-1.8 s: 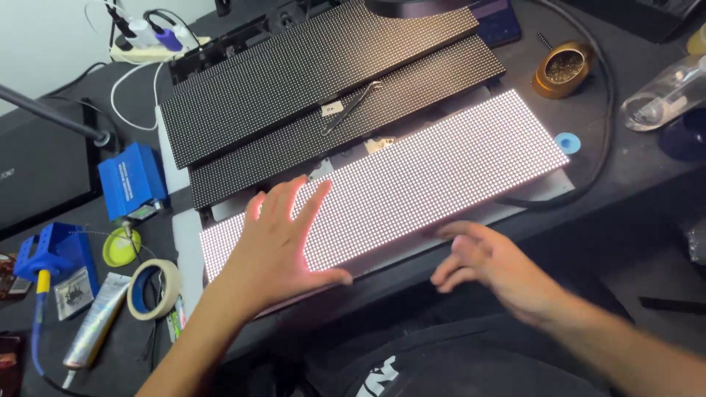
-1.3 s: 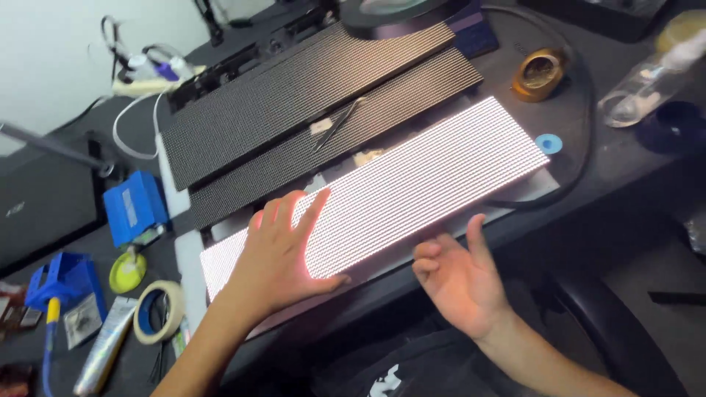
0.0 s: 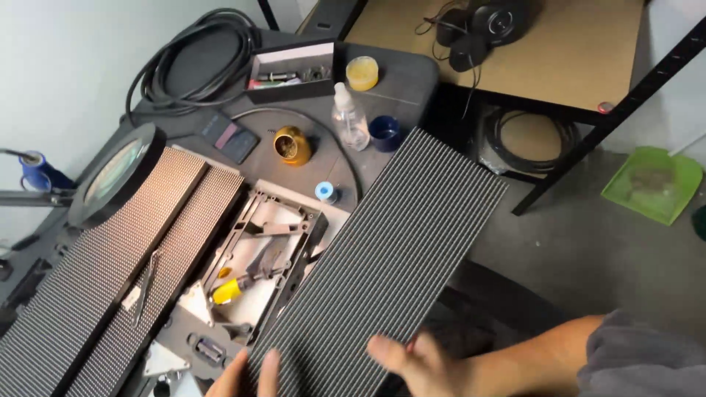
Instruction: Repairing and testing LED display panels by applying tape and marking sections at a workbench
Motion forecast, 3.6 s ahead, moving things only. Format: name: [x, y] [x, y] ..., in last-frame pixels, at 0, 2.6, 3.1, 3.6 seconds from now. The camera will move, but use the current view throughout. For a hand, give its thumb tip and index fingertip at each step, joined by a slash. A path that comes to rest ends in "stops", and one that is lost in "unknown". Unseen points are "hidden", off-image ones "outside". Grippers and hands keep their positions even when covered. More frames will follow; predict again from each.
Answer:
long LED display panel: [88, 281] [88, 281] [85, 290] [68, 299]
left hand: [272, 355]/[241, 355] [303, 365]/[298, 341] [86, 382]/[16, 314] [62, 377]/[3, 315]

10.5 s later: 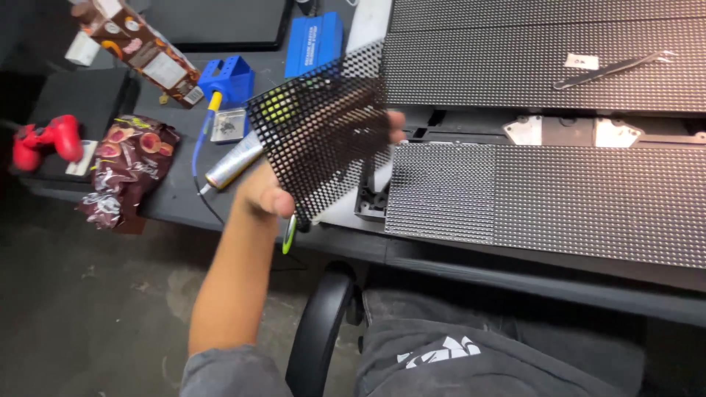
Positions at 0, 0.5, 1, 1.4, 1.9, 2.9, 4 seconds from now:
square black mesh LED cover: [325, 132] [377, 151] [434, 160] [587, 115] [494, 213] [460, 186] [459, 190]
left hand: [287, 206]/[369, 95] [300, 213]/[428, 117] [430, 263]/[449, 116] [500, 254]/[442, 107] [492, 261]/[509, 189] [456, 244]/[475, 166] [461, 241]/[509, 185]

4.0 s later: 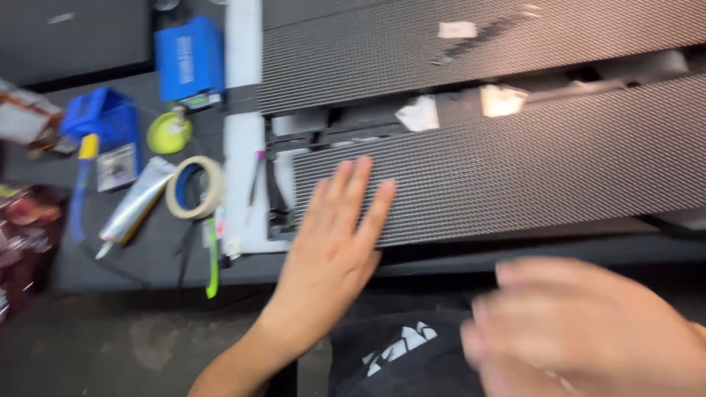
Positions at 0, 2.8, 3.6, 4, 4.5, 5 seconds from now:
small dark blue plastic cup: hidden [464, 190] [361, 192] [358, 190] [410, 205] [464, 196]
left hand: [366, 248]/[391, 184] [181, 249]/[182, 248] [348, 206]/[336, 200] [348, 196]/[337, 185] [396, 210]/[398, 190] [451, 201]/[442, 193]
right hand: [505, 382]/[479, 346] [462, 219]/[465, 150] [369, 197]/[345, 185] [369, 194]/[343, 183] [413, 212]/[404, 193] [463, 205]/[469, 172]

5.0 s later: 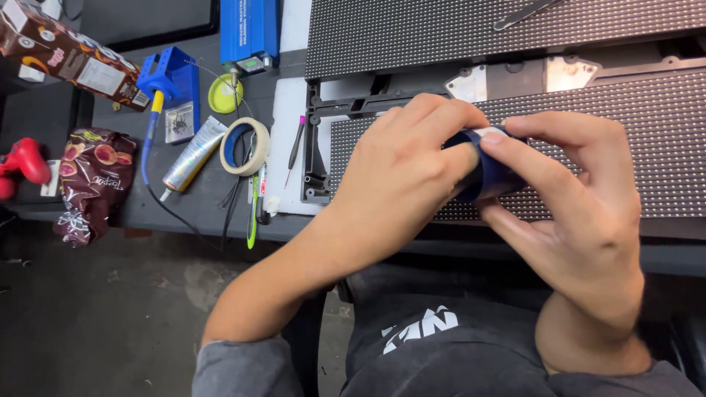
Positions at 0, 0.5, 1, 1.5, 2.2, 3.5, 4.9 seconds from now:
small dark blue plastic cup: [489, 163] [504, 153] [496, 167] [481, 172] [493, 165] [497, 159] [529, 150]
left hand: [474, 168]/[466, 159] [524, 170]/[499, 159] [519, 144]/[487, 150] [497, 145]/[496, 146] [422, 163]/[438, 161] [408, 172]/[420, 174] [410, 170]/[423, 173]
right hand: [488, 175]/[495, 136] [498, 175]/[533, 124] [480, 192]/[531, 117] [481, 196]/[520, 121] [502, 184]/[490, 141] [474, 183]/[466, 144] [504, 180]/[528, 133]

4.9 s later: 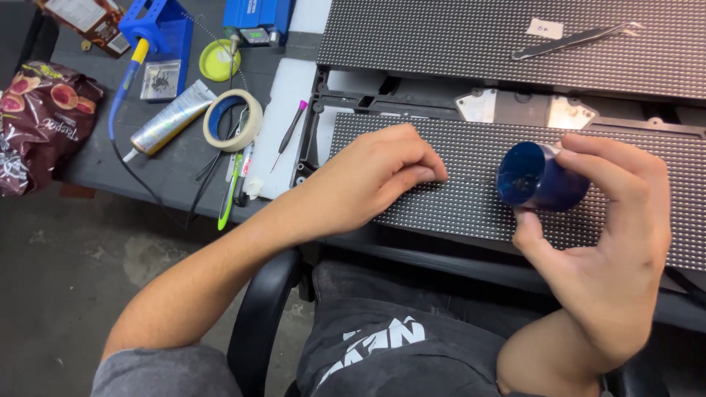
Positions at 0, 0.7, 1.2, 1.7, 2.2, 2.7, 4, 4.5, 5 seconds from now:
small dark blue plastic cup: [541, 176] [575, 169] [590, 169] [590, 169] [590, 169] [590, 169] hidden hidden hidden
left hand: [433, 173]/[443, 179] [444, 174]/[466, 160] [434, 188]/[446, 165] [442, 215]/[438, 195] [446, 218]/[445, 200] [447, 217]/[456, 197] [205, 175]/[207, 178] [188, 180]/[189, 173] [203, 174]/[205, 179]
right hand: [526, 200]/[566, 157] [580, 201]/[653, 141] [643, 394]/[613, 371] [416, 266]/[411, 238] [424, 263]/[417, 253] [449, 245]/[416, 252] [407, 277]/[391, 257] [396, 283]/[382, 268] [394, 282]/[382, 266]

